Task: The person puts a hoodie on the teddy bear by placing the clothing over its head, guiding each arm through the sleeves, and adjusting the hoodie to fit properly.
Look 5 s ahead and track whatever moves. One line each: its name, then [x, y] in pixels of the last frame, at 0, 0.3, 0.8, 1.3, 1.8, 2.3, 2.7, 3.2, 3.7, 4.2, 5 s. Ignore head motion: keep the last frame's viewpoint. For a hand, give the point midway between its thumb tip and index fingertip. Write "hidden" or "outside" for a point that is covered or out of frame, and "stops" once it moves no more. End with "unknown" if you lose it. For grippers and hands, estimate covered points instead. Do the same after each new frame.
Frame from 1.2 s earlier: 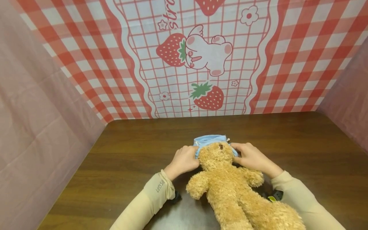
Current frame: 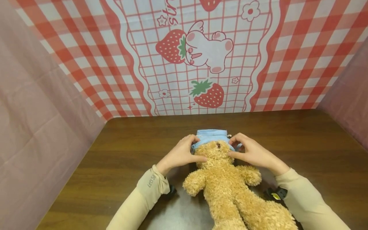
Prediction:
tan teddy bear: [224, 185] [224, 185] [223, 185] [220, 186] [220, 187] [224, 182] [222, 182] [222, 182] [223, 182] [222, 180] [216, 178]
left hand: [207, 149] [208, 150] [209, 150] [211, 150] [210, 154] [209, 153] [200, 157] [198, 159] [195, 157] [195, 156] [196, 150]

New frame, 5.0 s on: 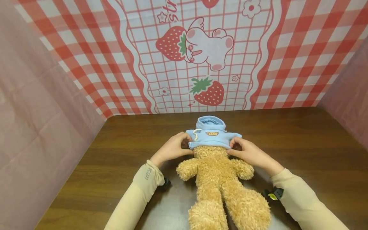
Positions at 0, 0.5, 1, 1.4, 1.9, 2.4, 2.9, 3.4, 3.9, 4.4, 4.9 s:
tan teddy bear: [216, 176] [222, 177] [224, 178] [222, 178] [216, 178] [219, 177] [221, 176] [219, 176] [219, 173] [218, 171] [219, 169]
left hand: [196, 148] [197, 146] [200, 144] [197, 143] [194, 144] [197, 144] [202, 144] [201, 143] [201, 144] [201, 143] [208, 137]
right hand: [231, 150] [233, 153] [235, 153] [234, 151] [232, 149] [234, 142] [237, 140] [237, 142] [234, 145] [234, 145] [229, 139]

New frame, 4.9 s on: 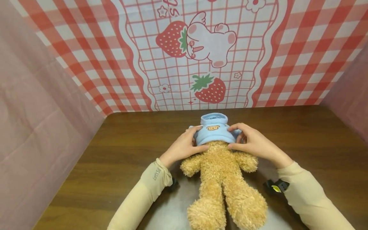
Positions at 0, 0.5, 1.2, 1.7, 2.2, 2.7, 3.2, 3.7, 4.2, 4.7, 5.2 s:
light blue toy hoodie: [214, 130] [216, 131] [216, 131] [215, 132] [215, 134] [217, 135] [218, 135] [215, 137] [216, 137] [215, 139] [217, 141]
left hand: [209, 136] [211, 135] [210, 137] [209, 138] [207, 139] [208, 138] [209, 140] [205, 144] [209, 144] [211, 139] [210, 143]
right hand: [231, 138] [230, 136] [231, 140] [230, 143] [229, 150] [229, 145] [230, 140] [227, 138] [229, 139] [229, 143] [231, 147]

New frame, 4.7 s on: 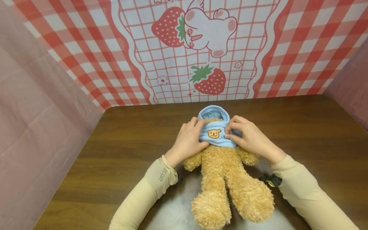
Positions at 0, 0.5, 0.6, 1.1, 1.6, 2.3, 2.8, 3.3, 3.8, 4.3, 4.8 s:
tan teddy bear: [220, 162] [220, 163] [220, 163] [219, 162] [220, 163] [231, 171] [234, 172] [238, 175] [239, 176] [241, 181] [242, 181]
light blue toy hoodie: [216, 132] [217, 135] [217, 137] [214, 136] [215, 137] [219, 136] [220, 136] [222, 137] [223, 139] [224, 142] [224, 144]
left hand: [211, 132] [210, 137] [210, 138] [209, 135] [200, 123] [203, 128] [211, 135] [211, 137] [210, 136] [213, 139] [212, 141]
right hand: [229, 136] [232, 140] [231, 142] [231, 137] [235, 125] [235, 120] unknown

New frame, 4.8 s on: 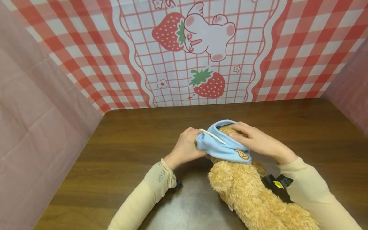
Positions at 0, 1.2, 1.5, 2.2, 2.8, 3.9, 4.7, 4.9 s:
tan teddy bear: [241, 184] [242, 183] [244, 183] [238, 189] [237, 191] [230, 189] stops
light blue toy hoodie: [223, 146] [225, 144] [226, 144] [228, 150] [227, 153] [230, 152] stops
left hand: [212, 144] [213, 142] [214, 140] [218, 139] [214, 144] [217, 143] [220, 143] [217, 143]
right hand: [230, 132] [237, 133] [240, 137] [237, 142] [235, 145] [235, 135] [238, 134] [238, 133]

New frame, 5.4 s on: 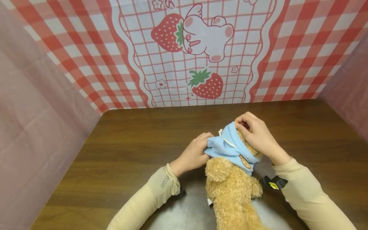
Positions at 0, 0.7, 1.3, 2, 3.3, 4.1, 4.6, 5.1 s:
tan teddy bear: [231, 187] [233, 181] [230, 180] [229, 180] [216, 178] [209, 180] [208, 183] [206, 184]
light blue toy hoodie: [231, 149] [235, 145] [235, 149] [234, 149] [219, 152] [215, 152] [214, 156] [215, 159]
left hand: [217, 147] [219, 152] [219, 139] [204, 144] [198, 134] [210, 137] [211, 139] [211, 141]
right hand: [239, 124] [249, 117] [240, 121] [240, 120] [236, 129] [227, 141] [218, 142] [223, 149]

